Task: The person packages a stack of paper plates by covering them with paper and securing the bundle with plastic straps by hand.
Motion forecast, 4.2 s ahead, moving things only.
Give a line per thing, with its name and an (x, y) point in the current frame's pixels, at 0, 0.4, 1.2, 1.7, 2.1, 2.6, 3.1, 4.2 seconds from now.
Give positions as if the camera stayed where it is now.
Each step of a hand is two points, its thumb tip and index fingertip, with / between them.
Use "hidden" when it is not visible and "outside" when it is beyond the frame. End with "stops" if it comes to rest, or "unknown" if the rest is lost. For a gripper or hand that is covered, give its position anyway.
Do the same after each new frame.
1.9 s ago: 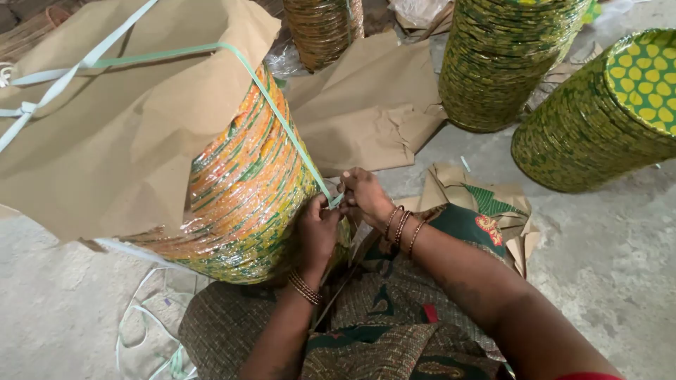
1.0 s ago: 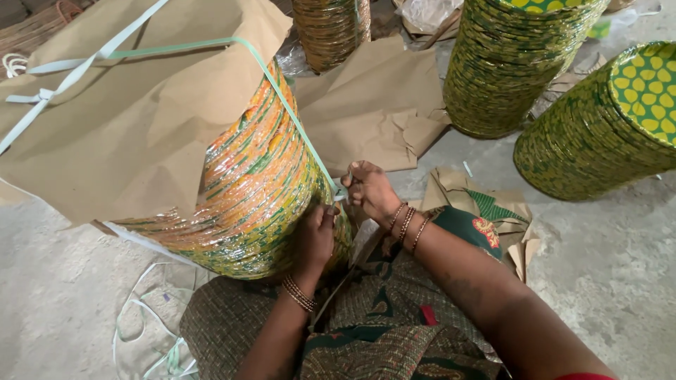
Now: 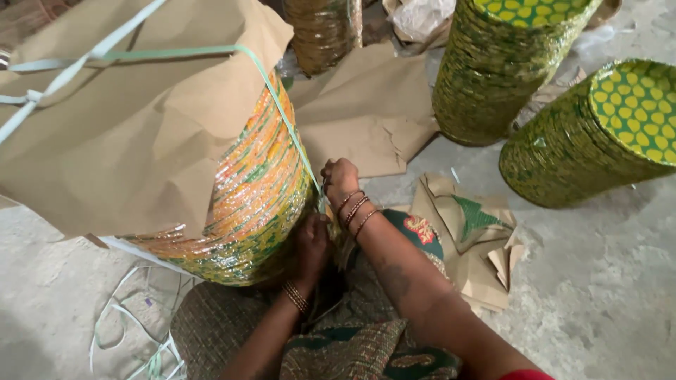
pale green plastic strap: (321, 198) (315, 194) (318, 199) (317, 208) (320, 203) (315, 211) (313, 208) (323, 207)
left hand: (322, 219)/(329, 223) (314, 215)/(320, 218) (308, 208)/(315, 208) (317, 222)/(320, 214) (325, 229)/(328, 232) (308, 222)/(323, 223) (308, 224)/(323, 231) (319, 219)/(322, 221)
right hand: (334, 162)/(335, 166) (325, 158)/(325, 161) (341, 200)/(343, 199) (320, 230)/(321, 224) (311, 236)/(306, 227) (323, 207)/(327, 211) (312, 219)/(316, 211) (331, 222)/(320, 210)

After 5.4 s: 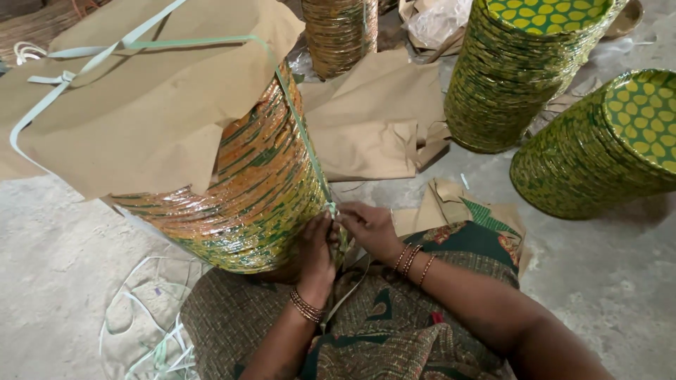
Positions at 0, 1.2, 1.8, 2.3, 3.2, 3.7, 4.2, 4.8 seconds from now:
pale green plastic strap: (332, 209) (339, 201) (331, 189) (349, 195) (347, 190) (344, 203) (346, 214) (349, 213)
right hand: (342, 218)/(339, 205) (337, 213)/(342, 204) (342, 191)/(349, 188) (363, 176)/(358, 177) (346, 196)/(353, 197) (344, 213)/(350, 206) (351, 214)/(350, 213) (353, 212)/(353, 212)

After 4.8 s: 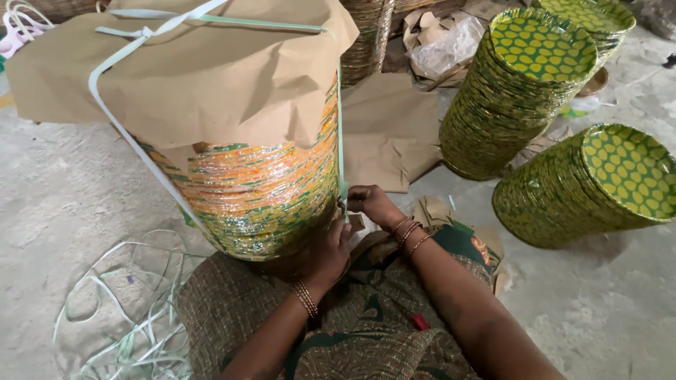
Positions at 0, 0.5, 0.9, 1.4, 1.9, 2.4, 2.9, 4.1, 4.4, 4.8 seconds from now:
orange and green plate stack with brown paper cover: (241, 135) (241, 135) (241, 135) (241, 135) (241, 135) (241, 135) (241, 135) (248, 135) (259, 136) (263, 138)
pale green plastic strap: (343, 205) (345, 207) (334, 208) (319, 216) (316, 217) (306, 223) (305, 228) (325, 243) (303, 237) (276, 256)
left hand: (348, 226)/(348, 223) (350, 225)/(350, 222) (327, 227)/(326, 226) (297, 232)/(292, 232) (294, 229)/(289, 229) (279, 235)/(274, 236) (279, 243)/(274, 243) (310, 273)/(316, 281) (268, 270)/(272, 275) (254, 275)/(251, 279)
right hand: (346, 205)/(345, 205) (347, 206)/(344, 205) (347, 208)/(341, 202) (349, 211)/(346, 207) (341, 217)/(341, 207) (341, 220)/(338, 212) (331, 229)/(335, 213) (341, 222)/(333, 215) (338, 218)/(333, 206) (303, 248)/(294, 227)

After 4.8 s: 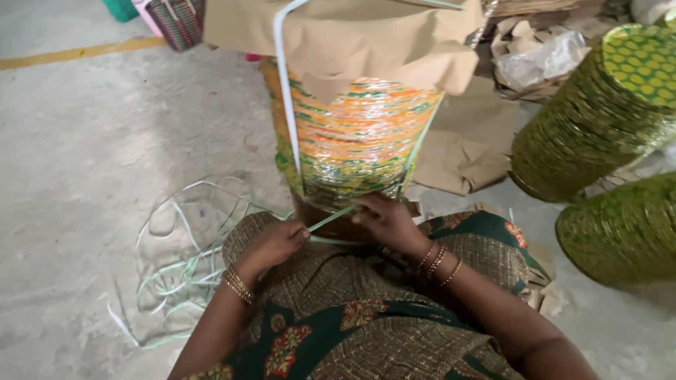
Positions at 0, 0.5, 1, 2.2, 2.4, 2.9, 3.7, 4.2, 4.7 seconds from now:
pale green plastic strap: (332, 218) (310, 234) (297, 198) (317, 184) (330, 206) (377, 233) (373, 232) (334, 222) (382, 223)
left hand: (307, 232)/(303, 236) (289, 249)/(289, 255) (279, 196)/(270, 200) (87, 178)/(77, 144) (184, 182)/(188, 158) (342, 221)/(343, 211) (330, 225)/(338, 212) (311, 184)/(301, 167) (307, 78)/(298, 68)
right hand: (359, 215)/(355, 195) (294, 190)/(298, 152) (308, 203)/(309, 200) (316, 205)/(324, 199) (340, 228)/(343, 223) (417, 274)/(423, 275) (406, 232)/(403, 214) (344, 241)/(340, 234) (398, 235)/(398, 225)

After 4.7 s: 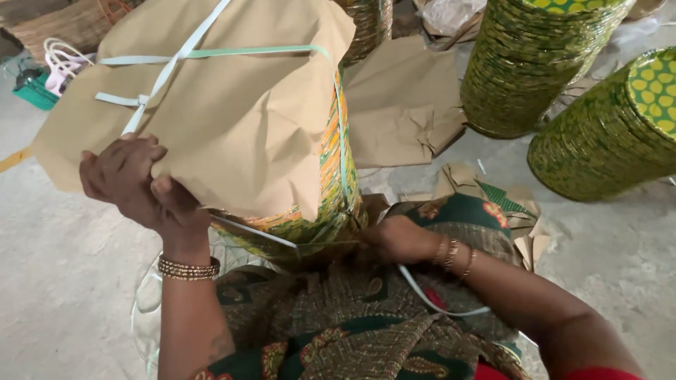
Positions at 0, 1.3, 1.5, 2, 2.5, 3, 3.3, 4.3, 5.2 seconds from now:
orange and green plate stack with brown paper cover: (248, 142) (268, 142) (270, 133) (257, 127) (252, 142) (247, 143) (247, 143) (236, 130) (241, 156)
pale green plastic strap: (349, 244) (350, 202) (348, 197) (353, 165) (396, 180) (373, 193) (339, 206) (319, 218) (364, 230)
left hand: (162, 174)/(164, 154) (118, 97)/(131, 96) (115, 113)/(137, 113) (273, 158)/(229, 136) (266, 153)/(232, 118) (314, 249)/(305, 230) (332, 230)/(337, 228) (318, 237)/(319, 229) (354, 257)/(357, 258)
right hand: (368, 251)/(365, 239) (363, 178)/(366, 163) (363, 165)/(368, 161) (344, 117)/(346, 115) (422, 193)/(420, 189) (388, 216)/(390, 209) (344, 245)/(344, 232) (151, 163)/(144, 113) (284, 162)/(273, 152)

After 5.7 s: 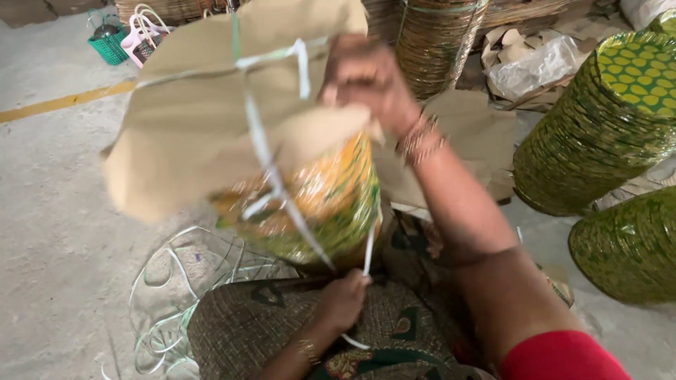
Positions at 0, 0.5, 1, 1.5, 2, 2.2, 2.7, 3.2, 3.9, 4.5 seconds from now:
orange and green plate stack with brown paper cover: (285, 148) (300, 138) (307, 148) stops
pale green plastic strap: (369, 253) (353, 252) (344, 244) (336, 243) (334, 250) (339, 247) (337, 246) (343, 246) (286, 233) (323, 241)
left hand: (363, 281)/(363, 283) (334, 277)/(334, 276) (325, 262)/(325, 261) (317, 264)/(322, 256) (322, 266)/(323, 260) (324, 264)/(324, 260) (313, 262)/(320, 254) (315, 254)/(313, 254) (170, 281)/(193, 293) (238, 251)/(251, 247)
right hand: (328, 97)/(333, 102) (373, 86)/(387, 87) (391, 214)/(399, 201) (340, 231)/(340, 225) (321, 222)/(328, 215) (319, 201)/(333, 194) (340, 238)/(340, 235) (353, 252)/(339, 239) (359, 246)/(349, 228) (365, 246)/(362, 239)

